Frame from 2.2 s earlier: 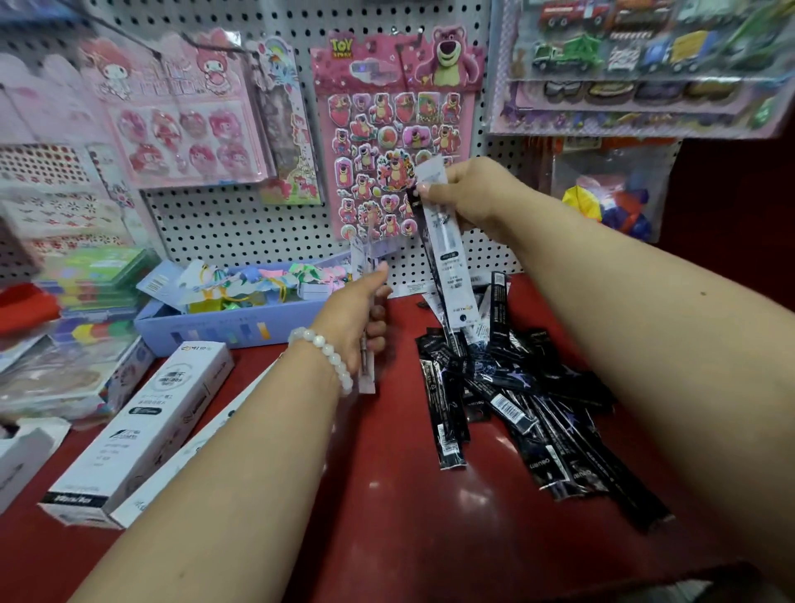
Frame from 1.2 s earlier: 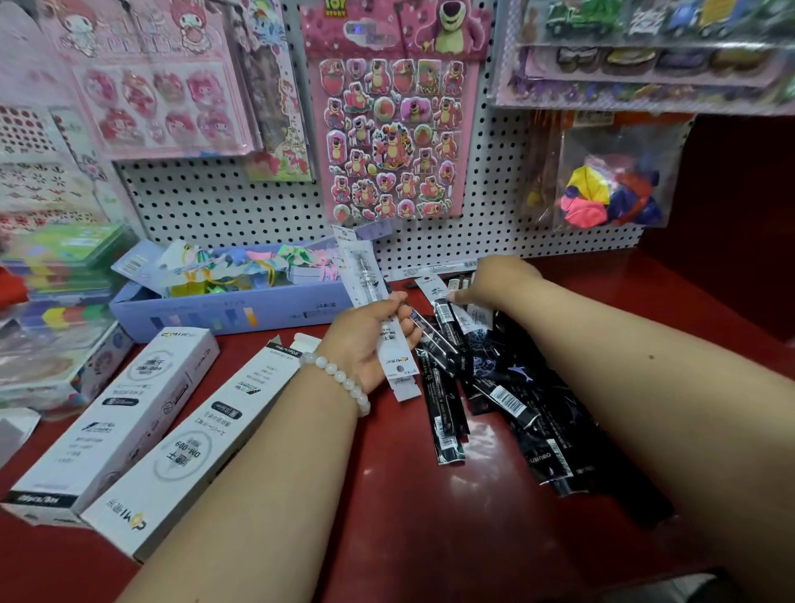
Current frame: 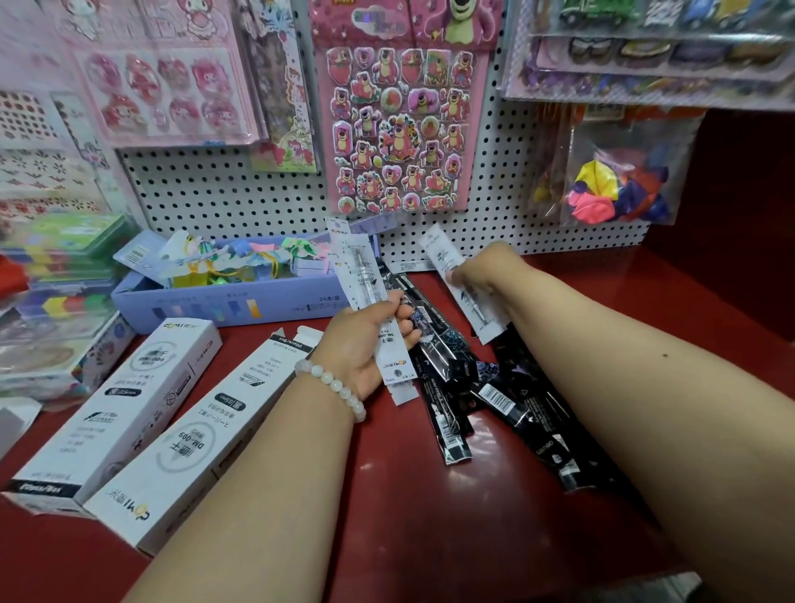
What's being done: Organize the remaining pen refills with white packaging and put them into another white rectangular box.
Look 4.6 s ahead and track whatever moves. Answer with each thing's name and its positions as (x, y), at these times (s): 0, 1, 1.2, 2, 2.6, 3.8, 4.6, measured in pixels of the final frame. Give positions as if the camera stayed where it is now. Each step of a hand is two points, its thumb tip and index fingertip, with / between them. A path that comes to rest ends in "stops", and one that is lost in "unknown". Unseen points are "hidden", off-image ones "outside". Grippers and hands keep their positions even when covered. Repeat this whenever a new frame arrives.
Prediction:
bunch of white-packaged pen refills: (374, 311) (376, 313) (379, 311) (374, 301) (375, 326) (418, 371) (511, 265)
white rectangular refill box: (202, 435) (202, 435) (202, 435) (202, 435) (202, 435) (297, 391) (276, 395)
left hand: (403, 298)/(409, 296) (396, 292)/(404, 300) (398, 289)/(404, 294) (411, 329)/(402, 296) (388, 375)/(395, 370) (315, 395)/(299, 329) (296, 431)/(249, 313)
right hand: (451, 278)/(470, 280) (434, 280)/(444, 272) (445, 257)/(452, 264) (357, 243)/(366, 248) (311, 331)/(347, 303) (389, 363)/(402, 350) (419, 265)/(476, 246)

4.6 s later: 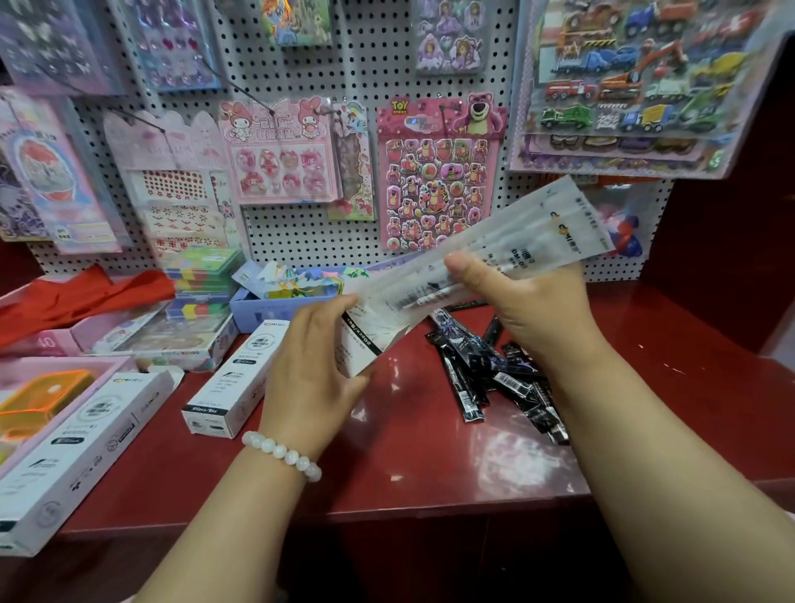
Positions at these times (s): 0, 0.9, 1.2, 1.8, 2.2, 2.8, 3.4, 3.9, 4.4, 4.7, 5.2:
bunch of white-packaged pen refills: (484, 257) (471, 289) (464, 280) (392, 267) (374, 274) (356, 264) (362, 291) (354, 269) (358, 279) (373, 290) (372, 297)
white rectangular refill box: (363, 342) (358, 344) (348, 342) (357, 348) (351, 341) (350, 327) (352, 332) (339, 329) (346, 325) (357, 328) (355, 329)
left hand: (366, 377)/(352, 294) (362, 372)/(351, 305) (360, 366)/(339, 311) (378, 365)/(343, 296) (375, 361)/(330, 285) (378, 349)/(323, 277) (380, 352)/(334, 289) (376, 340)/(333, 288) (379, 342)/(332, 291) (383, 348)/(344, 298) (380, 349)/(343, 298)
right hand: (445, 258)/(469, 249) (443, 294)/(446, 289) (428, 274)/(443, 292) (369, 246)/(388, 224) (354, 268)/(378, 261) (346, 268)/(354, 227) (355, 279)/(377, 292) (342, 285)/(339, 303) (356, 259)/(362, 239) (358, 248)/(358, 226) (359, 278)/(368, 276)

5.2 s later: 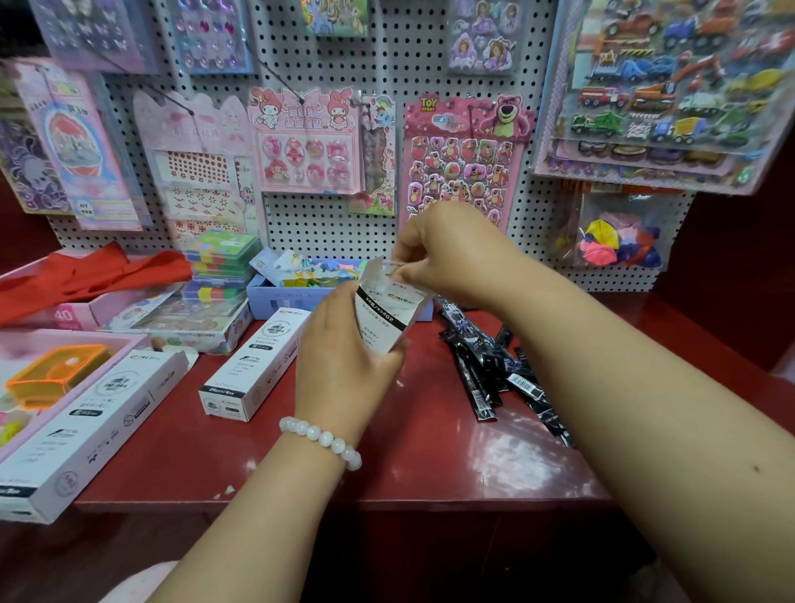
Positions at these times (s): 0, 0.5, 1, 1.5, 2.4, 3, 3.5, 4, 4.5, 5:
white rectangular refill box: (385, 318) (383, 317) (370, 319) (369, 317) (360, 355) (361, 357) (366, 360) stops
left hand: (404, 341)/(370, 288) (393, 341)/(366, 287) (394, 326)/(371, 293) (398, 325)/(352, 285) (374, 301)/(344, 266) (362, 294)/(332, 276) (349, 283)/(359, 275) (343, 286)/(357, 281) (357, 284)/(358, 280) (349, 287)/(359, 281)
right hand: (389, 269)/(398, 268) (383, 247)/(424, 283) (352, 310)/(371, 307) (372, 267)/(389, 282) (362, 296)/(352, 268) (362, 257)/(371, 256) (377, 275)/(370, 270) (375, 285)/(372, 278) (380, 285)/(373, 277) (368, 300)/(366, 280)

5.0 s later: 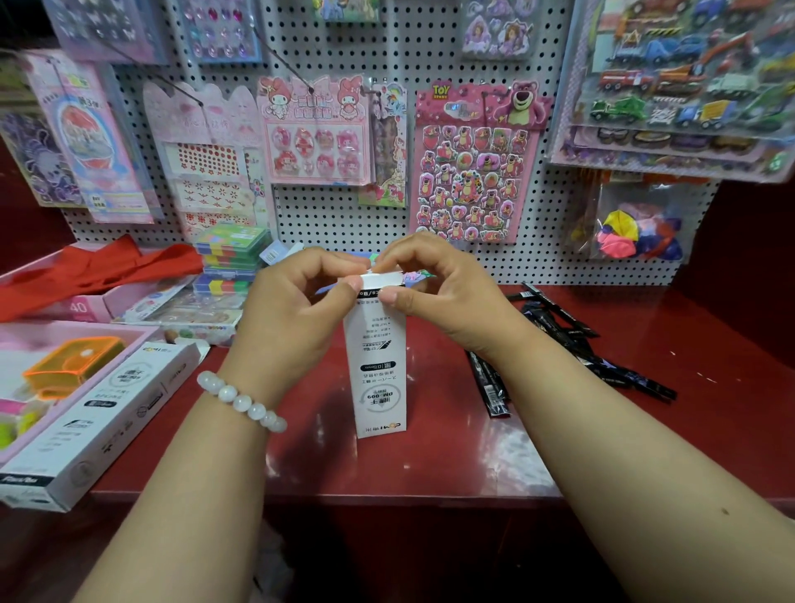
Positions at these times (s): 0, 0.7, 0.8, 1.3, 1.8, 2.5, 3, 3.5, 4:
white rectangular refill box: (376, 358) (379, 359) (379, 359) (380, 359) (379, 357) (355, 360) (311, 352) stops
white rectangular refill box: (252, 361) (252, 361) (252, 361) (252, 361) (252, 361) (277, 342) (269, 341) (269, 340) (265, 345)
white rectangular refill box: (99, 419) (99, 419) (99, 419) (99, 419) (99, 419) (99, 419) (99, 419) (99, 419) (124, 400)
left hand: (361, 279)/(371, 273) (376, 293)/(379, 272) (375, 292)/(377, 277) (378, 295)/(376, 277) (373, 300)/(373, 279) (265, 371)/(270, 340) (282, 343)/(271, 339) (276, 344)/(258, 337) (165, 406)/(164, 369)
right hand: (380, 293)/(378, 272) (381, 286)/(382, 279) (379, 296)/(383, 282) (385, 282)/(381, 279) (385, 304)/(383, 280) (360, 356)/(371, 329) (299, 347)/(319, 330) (301, 349)/(337, 324) (298, 359)/(338, 331)

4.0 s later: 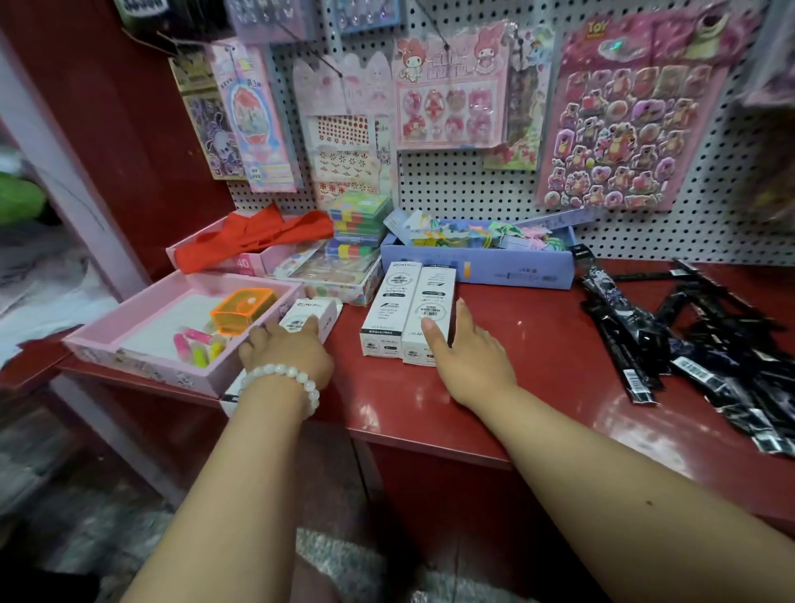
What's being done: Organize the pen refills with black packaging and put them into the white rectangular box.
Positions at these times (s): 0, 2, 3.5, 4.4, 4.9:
white rectangular refill box: (292, 338) (525, 336) stops
bunch of black-packaged pen refills: (665, 346) (673, 367) (629, 324) (624, 289) (652, 280)
left hand: (312, 350)/(309, 319) (637, 296)/(617, 304) (628, 286)/(617, 288) (646, 315)/(635, 268) (653, 329)/(638, 335)
right hand: (426, 320)/(461, 298) (706, 341)/(725, 341) (700, 316)/(696, 312) (690, 252)/(631, 249) (611, 268)/(634, 251)

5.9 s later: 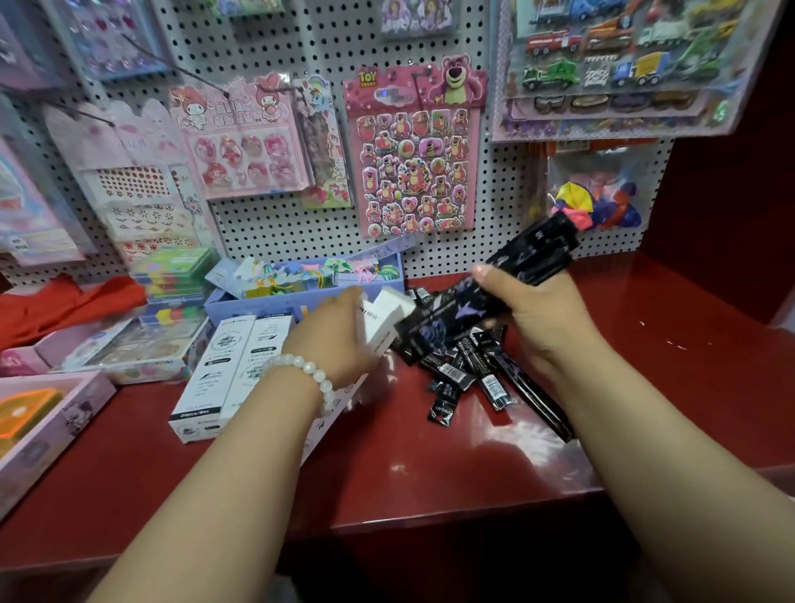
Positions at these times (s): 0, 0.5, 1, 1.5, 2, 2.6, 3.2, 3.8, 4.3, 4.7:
white rectangular refill box: (354, 367) (371, 326) (365, 324) (354, 308) (327, 409) (300, 405) stops
bunch of black-packaged pen refills: (487, 288) (486, 231) (444, 222) hidden hidden hidden hidden hidden hidden hidden
bunch of black-packaged pen refills: (478, 367) (478, 367) (478, 367) (478, 367) (478, 367) (484, 357) (464, 363) (503, 342) (457, 381) (465, 369)
left hand: (379, 358)/(365, 302) (381, 357)/(363, 257) (389, 354)/(358, 243) (383, 344)/(335, 235) (352, 351)/(323, 323) (479, 329)/(443, 353) (459, 355)/(445, 354) (495, 313)/(500, 325) (465, 339)/(479, 349) (420, 325)/(460, 337)
right hand: (471, 271)/(486, 277) (477, 217)/(474, 216) (406, 273)/(421, 233) (441, 163)/(397, 194) (509, 273)/(494, 308) (506, 301)/(478, 335) (508, 304)/(474, 334) (486, 282)/(481, 306) (521, 224)/(514, 231) (429, 334)/(434, 350)

